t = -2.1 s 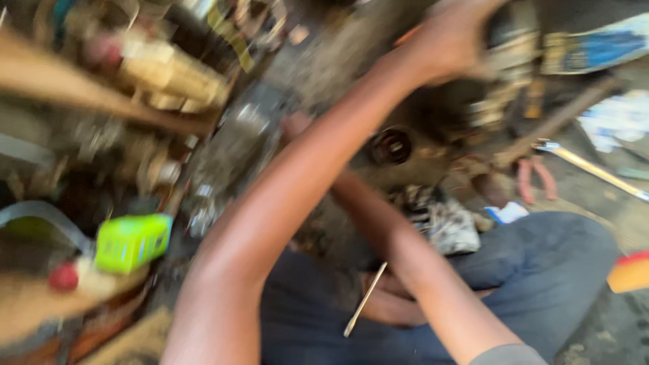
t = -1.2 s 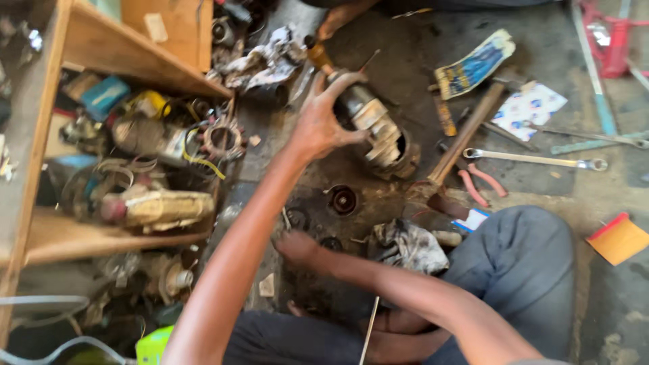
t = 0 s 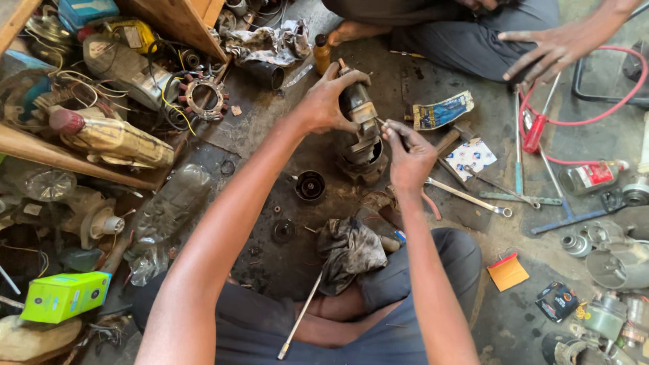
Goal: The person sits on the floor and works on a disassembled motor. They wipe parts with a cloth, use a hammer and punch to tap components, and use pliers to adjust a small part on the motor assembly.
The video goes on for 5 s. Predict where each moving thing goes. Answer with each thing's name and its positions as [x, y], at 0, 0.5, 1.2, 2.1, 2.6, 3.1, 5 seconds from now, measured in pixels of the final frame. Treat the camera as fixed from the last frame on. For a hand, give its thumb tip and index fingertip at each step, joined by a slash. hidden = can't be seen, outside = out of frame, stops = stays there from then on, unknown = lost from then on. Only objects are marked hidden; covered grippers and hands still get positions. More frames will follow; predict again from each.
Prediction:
small metal bolt: [381, 122] [377, 125] [368, 126] [364, 119] hidden hidden hidden
left hand: [355, 131]/[366, 79] [353, 131]/[364, 81] [348, 135]/[362, 85] [336, 129]/[356, 82] [351, 130]/[366, 82] [355, 129]/[367, 82] unknown
right hand: [389, 131]/[390, 122] [382, 137]/[385, 129] [372, 132]/[373, 124] [365, 134]/[368, 114] [465, 218]/[464, 220] [453, 238]/[466, 231] [541, 239]/[552, 235]

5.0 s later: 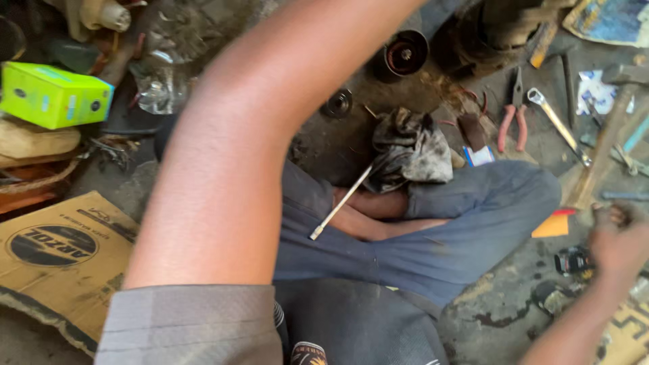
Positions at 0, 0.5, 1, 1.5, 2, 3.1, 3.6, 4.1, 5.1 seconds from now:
T-handle socket wrench: [343, 201] [345, 189] outside outside [560, 125] [540, 96] [538, 80] [595, 69] [557, 65]
greasy grey-white cloth: [411, 150] [411, 150] [594, 222] [463, 222] stops
right hand: [599, 202]/[611, 202] [344, 188]/[347, 163] outside/[624, 247] outside [532, 173]/[545, 150] [510, 143]/[508, 127] [521, 118]/[529, 103] [585, 93]/[594, 76] [536, 85]/[546, 71]

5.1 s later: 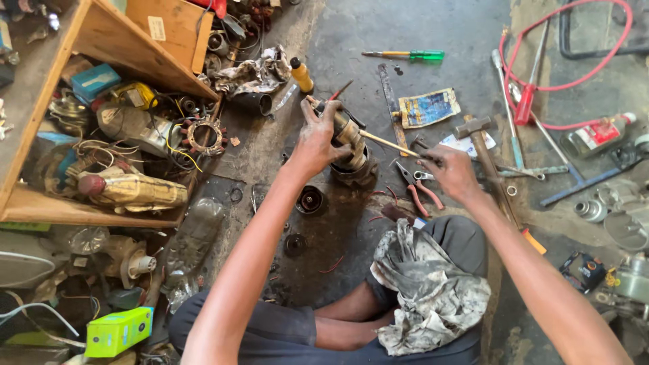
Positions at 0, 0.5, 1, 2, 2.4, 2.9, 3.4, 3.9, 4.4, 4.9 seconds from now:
metal starter motor assembly: [348, 142] [346, 142] [334, 140] [345, 136] [346, 139] stops
T-handle socket wrench: [411, 152] [416, 144] [397, 141] [421, 138] [418, 147] [420, 160] [409, 148] [410, 147] [409, 160] [417, 169]
left hand: [348, 149]/[335, 102] [341, 143]/[322, 100] [327, 144]/[301, 110] [351, 145]/[331, 103] [351, 148]/[328, 105] [353, 151]/[337, 106] [342, 145]/[322, 105] [340, 147]/[318, 107] [347, 154]/[330, 108] [348, 152]/[333, 106]
right hand: [423, 163]/[423, 152] [419, 152]/[424, 140] [402, 150]/[402, 131] [414, 142]/[416, 134] [409, 136]/[408, 136] [403, 156]/[400, 156] [390, 144]/[391, 151] [391, 145]/[391, 141] [387, 152]/[395, 145] [378, 158]/[392, 150]

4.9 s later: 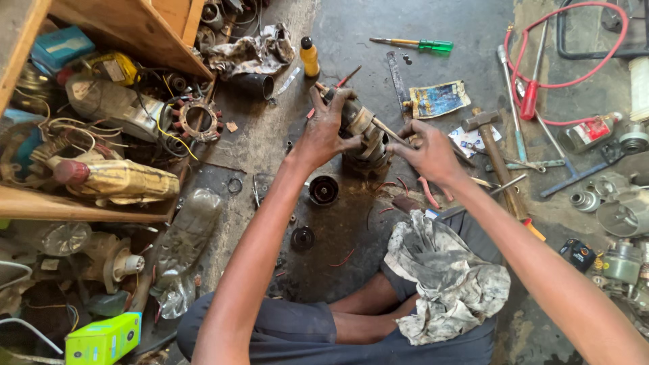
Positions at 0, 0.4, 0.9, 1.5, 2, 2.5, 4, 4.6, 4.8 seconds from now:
metal starter motor assembly: [362, 132] [362, 129] [363, 133] [363, 137] [360, 131] [359, 130] [351, 136] [348, 130] [351, 127]
T-handle socket wrench: [431, 160] [421, 144] [419, 181] [400, 158] [506, 186] [496, 278] [443, 171] [418, 181] [421, 181]
left hand: [361, 141]/[349, 92] [359, 137]/[345, 91] [362, 138]/[355, 87] [357, 138]/[347, 91] [356, 139]/[346, 90] [354, 140]/[342, 90] [346, 108]/[298, 95] [342, 103]/[313, 88] [350, 98]/[316, 78]
right hand: [393, 148]/[405, 140] [393, 134]/[392, 145] [397, 135]/[395, 145] [413, 181]/[414, 170] [551, 186]/[564, 156] [521, 288]/[502, 292] [464, 193]/[454, 182] [458, 215]/[437, 211] [460, 212]/[440, 208]

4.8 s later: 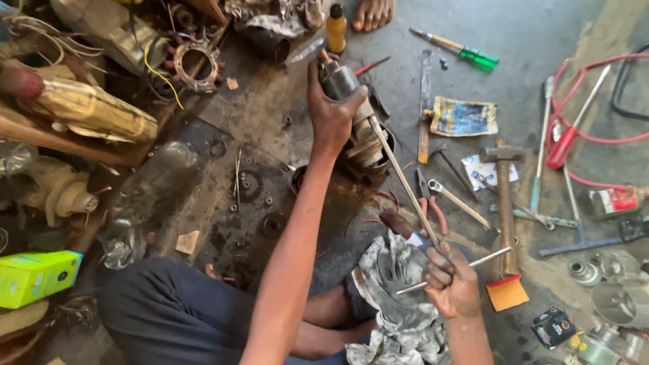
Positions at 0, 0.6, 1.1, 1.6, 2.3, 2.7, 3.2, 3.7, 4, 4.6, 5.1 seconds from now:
metal starter motor assembly: [358, 122] [363, 120] [368, 120] [371, 109] [397, 97] [388, 103] [377, 113] [371, 122] [387, 120] [377, 143] [378, 150]
T-handle socket wrench: [416, 203] [418, 193] [421, 191] [447, 180] [436, 172] stops
small metal bolt: hidden hidden hidden hidden hidden hidden hidden [339, 282] [328, 284] [348, 280] [387, 318]
left hand: [366, 88]/[334, 55] [372, 81]/[348, 55] [379, 76]/[344, 37] [382, 67]/[341, 46] [402, 52]/[359, 36] [375, 53]/[338, 53] [364, 65]/[317, 67] [389, 86]/[349, 61] [421, 117]/[399, 75] [414, 159]/[409, 124] [376, 325]/[380, 314]
right hand: [448, 246]/[428, 235] [446, 245]/[449, 223] [440, 235]/[443, 218] [490, 248]/[487, 226] [412, 219]/[412, 191] [309, 229]/[309, 207] [304, 234]/[304, 224] [346, 276]/[342, 272] [335, 278]/[330, 275] [356, 285]/[352, 278] [397, 320]/[401, 312]

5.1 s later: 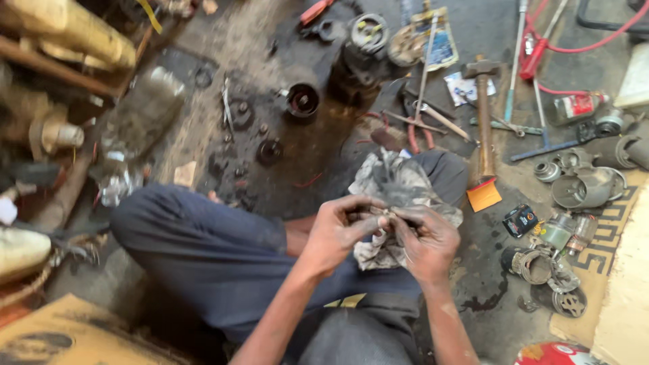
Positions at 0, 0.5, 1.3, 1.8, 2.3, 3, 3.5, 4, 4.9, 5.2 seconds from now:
metal starter motor assembly: [373, 56] [373, 56] [373, 56] [373, 56] [373, 56] [373, 56] [369, 50] [373, 34] [364, 29] [361, 37]
small metal bolt: [386, 214] [366, 269] [367, 281] [362, 292] [359, 294] [367, 223] [360, 174] [358, 173] [386, 47] [374, 35]
left hand: [378, 218]/[380, 210] [358, 282]/[361, 252] [363, 299]/[367, 267] [360, 302]/[364, 274] [361, 305]/[365, 272] [365, 236]/[363, 205] [410, 57]/[395, 7] outside outside outside
right hand: [394, 217]/[397, 210] [381, 272]/[376, 268] [397, 297]/[394, 270] [389, 294]/[363, 296] [375, 329]/[383, 298] [384, 214]/[373, 220] [368, 172]/[362, 181] [370, 174]/[364, 179] [389, 54]/[394, 46] [383, 46]/[386, 38]

